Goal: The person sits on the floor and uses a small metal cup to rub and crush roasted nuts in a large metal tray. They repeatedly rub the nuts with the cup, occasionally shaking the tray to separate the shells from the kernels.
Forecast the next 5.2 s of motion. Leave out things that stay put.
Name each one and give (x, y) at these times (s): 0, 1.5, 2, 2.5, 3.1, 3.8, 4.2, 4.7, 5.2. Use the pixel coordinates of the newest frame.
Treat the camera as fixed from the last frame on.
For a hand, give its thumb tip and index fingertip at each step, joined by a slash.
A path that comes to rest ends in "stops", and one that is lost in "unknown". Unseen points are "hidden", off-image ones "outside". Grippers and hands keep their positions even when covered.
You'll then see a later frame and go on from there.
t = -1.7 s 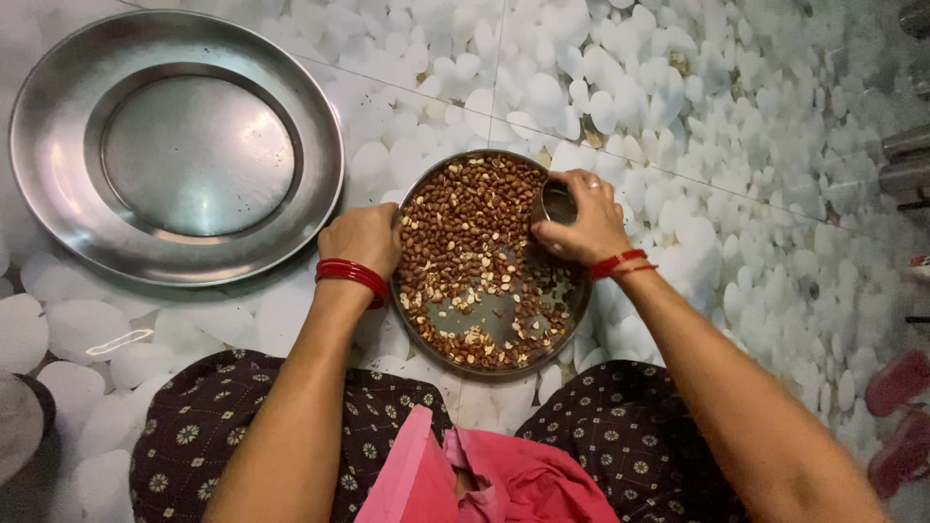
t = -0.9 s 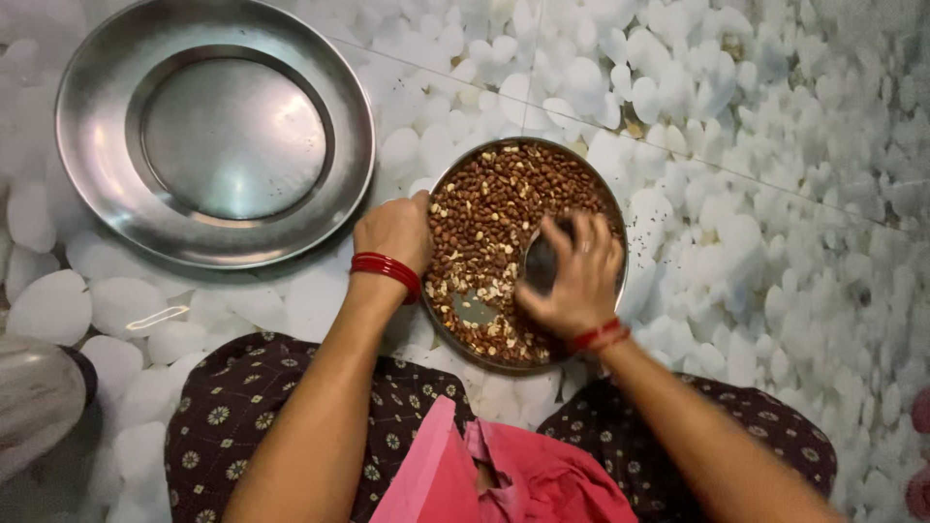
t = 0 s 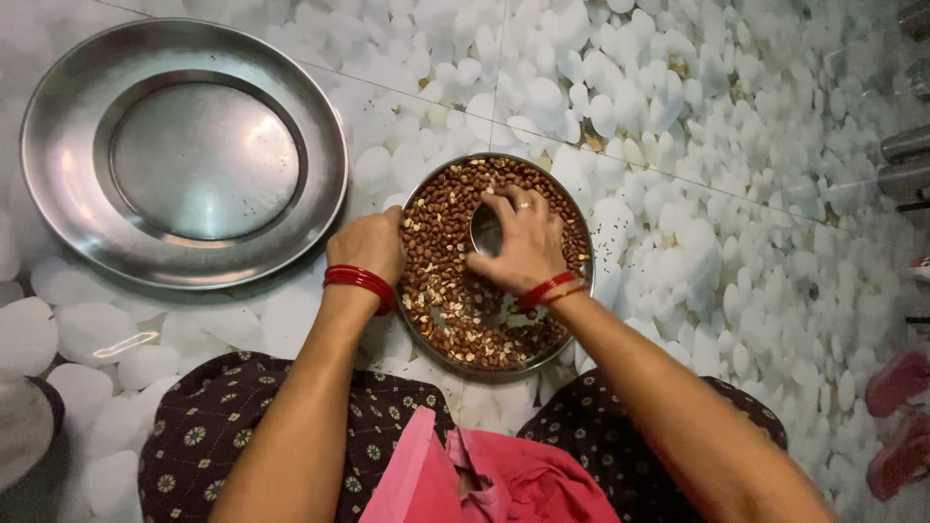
small steel cup: (500, 230) (503, 302) (559, 297) (534, 257) (482, 323) (525, 328) (589, 289) (655, 267) (655, 265)
left hand: (388, 230)/(392, 224) (389, 227)/(394, 222) (386, 225)/(392, 219) (385, 229)/(394, 221) (384, 234)/(387, 228) (408, 242)/(411, 206) (466, 244)/(451, 234) (485, 243)/(469, 220) (540, 265)/(541, 245)
right hand: (472, 260)/(488, 196) (473, 329)/(481, 266) (523, 327)/(539, 262) (510, 283)/(517, 218) (451, 355)/(455, 286) (497, 377)/(524, 279) (551, 331)/(608, 236) (616, 300)/(681, 221) (618, 296)/(685, 221)

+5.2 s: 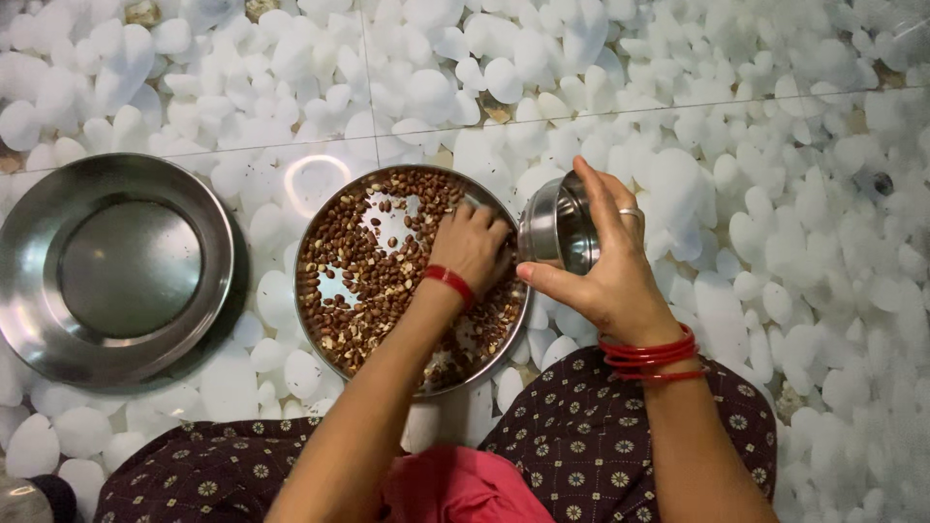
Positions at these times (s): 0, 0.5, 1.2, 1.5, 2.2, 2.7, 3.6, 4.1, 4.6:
small steel cup: (559, 227) (555, 229) (546, 234) (542, 236) (512, 259) (413, 327) (448, 318) (372, 279) (394, 266)
left hand: (505, 252)/(499, 232) (452, 211)/(431, 180) (373, 218)/(368, 214) (388, 265)/(377, 252) (359, 341)/(349, 313) (381, 306)/(374, 284) (490, 349)/(450, 265) (420, 303)/(359, 232) (443, 284)/(386, 226)
right hand: (526, 277)/(582, 162) (521, 278)/(573, 166) (514, 287)/(559, 176) (511, 288)/(556, 177) (485, 317)/(513, 203) (408, 378)/(405, 267) (518, 360)/(523, 348) (448, 397)/(442, 391) (453, 401)/(451, 399)

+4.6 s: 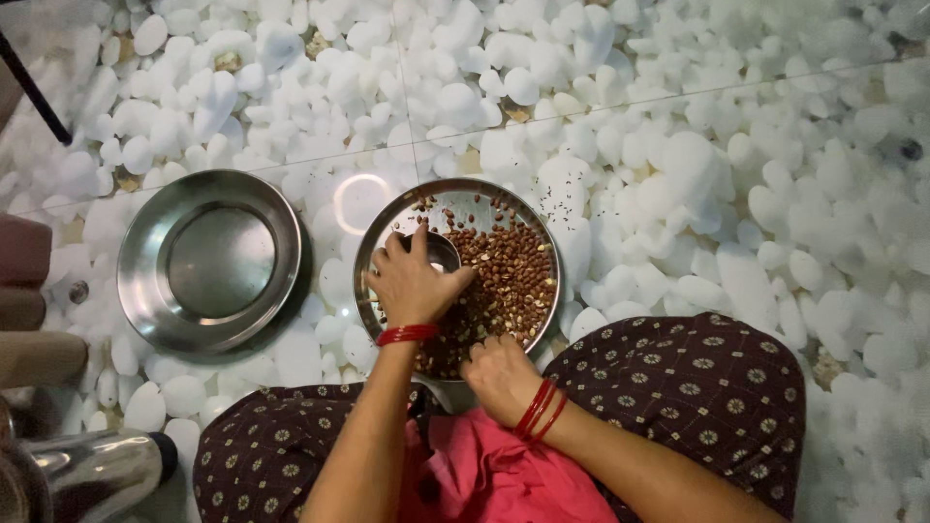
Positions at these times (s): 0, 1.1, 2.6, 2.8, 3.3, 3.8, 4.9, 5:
small steel cup: (427, 260) (425, 298) (477, 264) (472, 238) (444, 313) (447, 274) (424, 288) (426, 274)
left hand: (469, 274)/(420, 227) (463, 310)/(425, 253) (510, 292)/(490, 225) (508, 262)/(483, 197) (483, 332)/(451, 267) (480, 296)/(449, 233) (460, 309)/(430, 245) (458, 299)/(427, 235)
right hand: (481, 379)/(480, 378) (463, 387)/(475, 390) (459, 396)/(457, 388) (464, 395)/(471, 400) (462, 405)/(469, 399) (460, 408)/(469, 399) (462, 393)/(468, 392) (464, 387)/(469, 387)

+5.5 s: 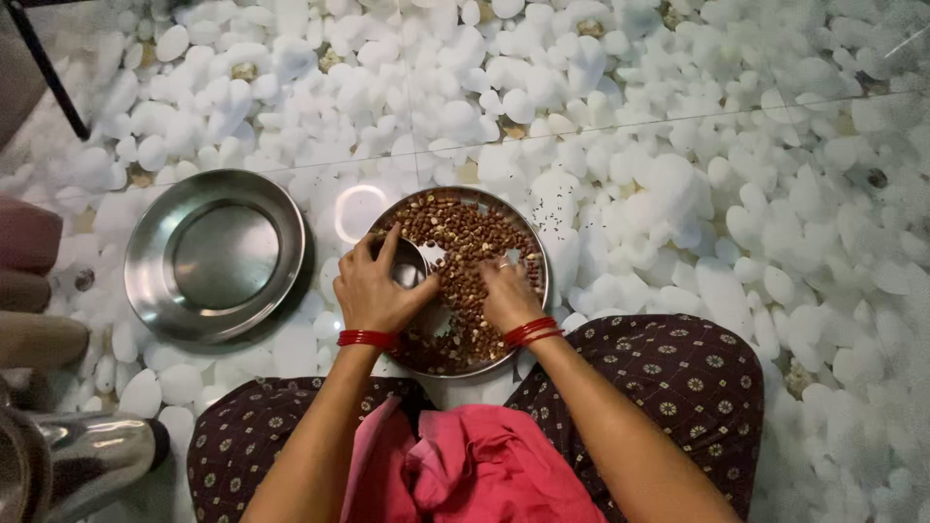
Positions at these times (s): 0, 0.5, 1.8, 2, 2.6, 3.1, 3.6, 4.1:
small steel cup: (397, 267) (444, 281) (499, 276) (486, 285) (478, 264) (465, 268) (465, 268) (456, 269)
round steel tray of peanuts: (453, 280) (433, 284) (443, 287) (442, 283) (439, 286) (438, 286) (435, 286) (417, 297)
left hand: (435, 285)/(396, 228) (480, 306)/(449, 246) (529, 306)/(514, 237) (514, 317)/(505, 246) (499, 249)/(456, 202) (423, 357)/(420, 345) (376, 356)/(380, 355) (350, 330)/(348, 316)
right hand: (498, 298)/(480, 266) (464, 380)/(468, 377) (455, 378)/(454, 369) (459, 385)/(468, 384) (467, 361)/(457, 354) (462, 360)/(460, 352) (449, 372)/(435, 364) (451, 310)/(442, 266)

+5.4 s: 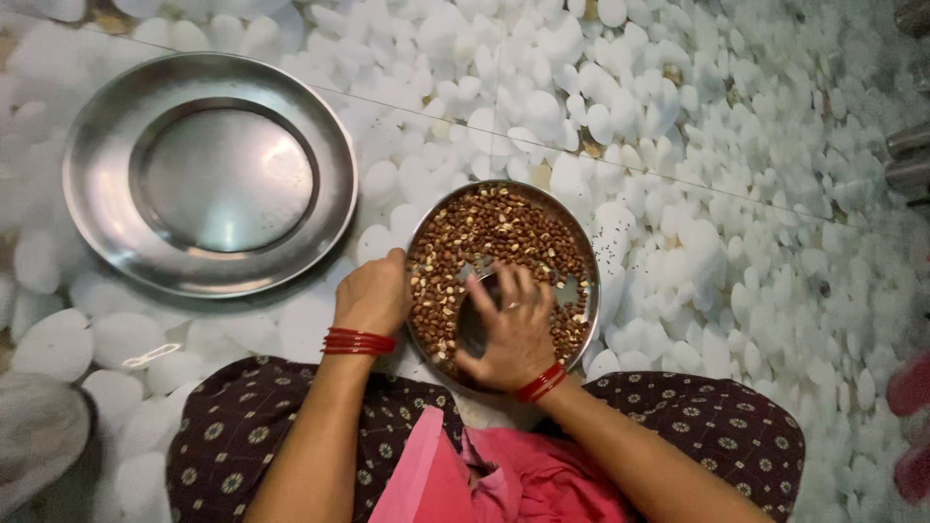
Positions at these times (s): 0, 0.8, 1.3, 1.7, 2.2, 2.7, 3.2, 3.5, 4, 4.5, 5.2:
small steel cup: (491, 311) (542, 302) (527, 254) (579, 316) (556, 305) (509, 341) (490, 315) (499, 232) (520, 273) (500, 282) (514, 306)
left hand: (397, 273)/(394, 272) (408, 270)/(400, 262) (413, 270)/(407, 261) stops
right hand: (459, 351)/(474, 273) (517, 333)/(537, 265) (500, 288)/(518, 219) (554, 344)/(570, 277) (528, 334)/(539, 266) (483, 378)/(482, 305) (462, 357)/(456, 288) (480, 269)/(481, 202) (500, 303)/(502, 241) (472, 312)/(482, 246) (488, 340)/(493, 278)

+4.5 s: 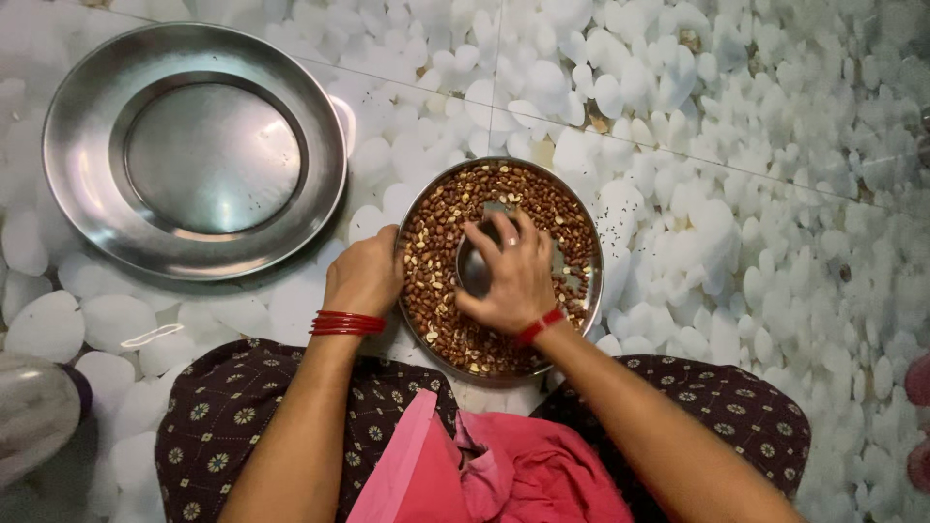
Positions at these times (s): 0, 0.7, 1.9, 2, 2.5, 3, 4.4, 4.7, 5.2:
small steel cup: (490, 263) (504, 288) (537, 284) (537, 259) (515, 300) (504, 239) (570, 268) (575, 255) (603, 293)
round steel tray of peanuts: (498, 269) (499, 267) (497, 269) (499, 269) (498, 267) (498, 271) (496, 273) (496, 273) (471, 264)
left hand: (399, 250)/(395, 238) (401, 247)/(395, 240) (401, 248)/(397, 226) (400, 245)/(397, 228) (400, 248)/(397, 229) (400, 250)/(396, 235) (548, 283)/(548, 245) (553, 293)/(554, 277) (424, 327)/(420, 302)
right hand: (461, 294)/(472, 225) (477, 322)/(482, 259) (506, 312)/(519, 250) (508, 290)/(524, 227) (479, 327)/(501, 265) (478, 270)/(491, 206) (579, 267)/(585, 222) (587, 251)/(602, 204) (575, 305)/(616, 271)

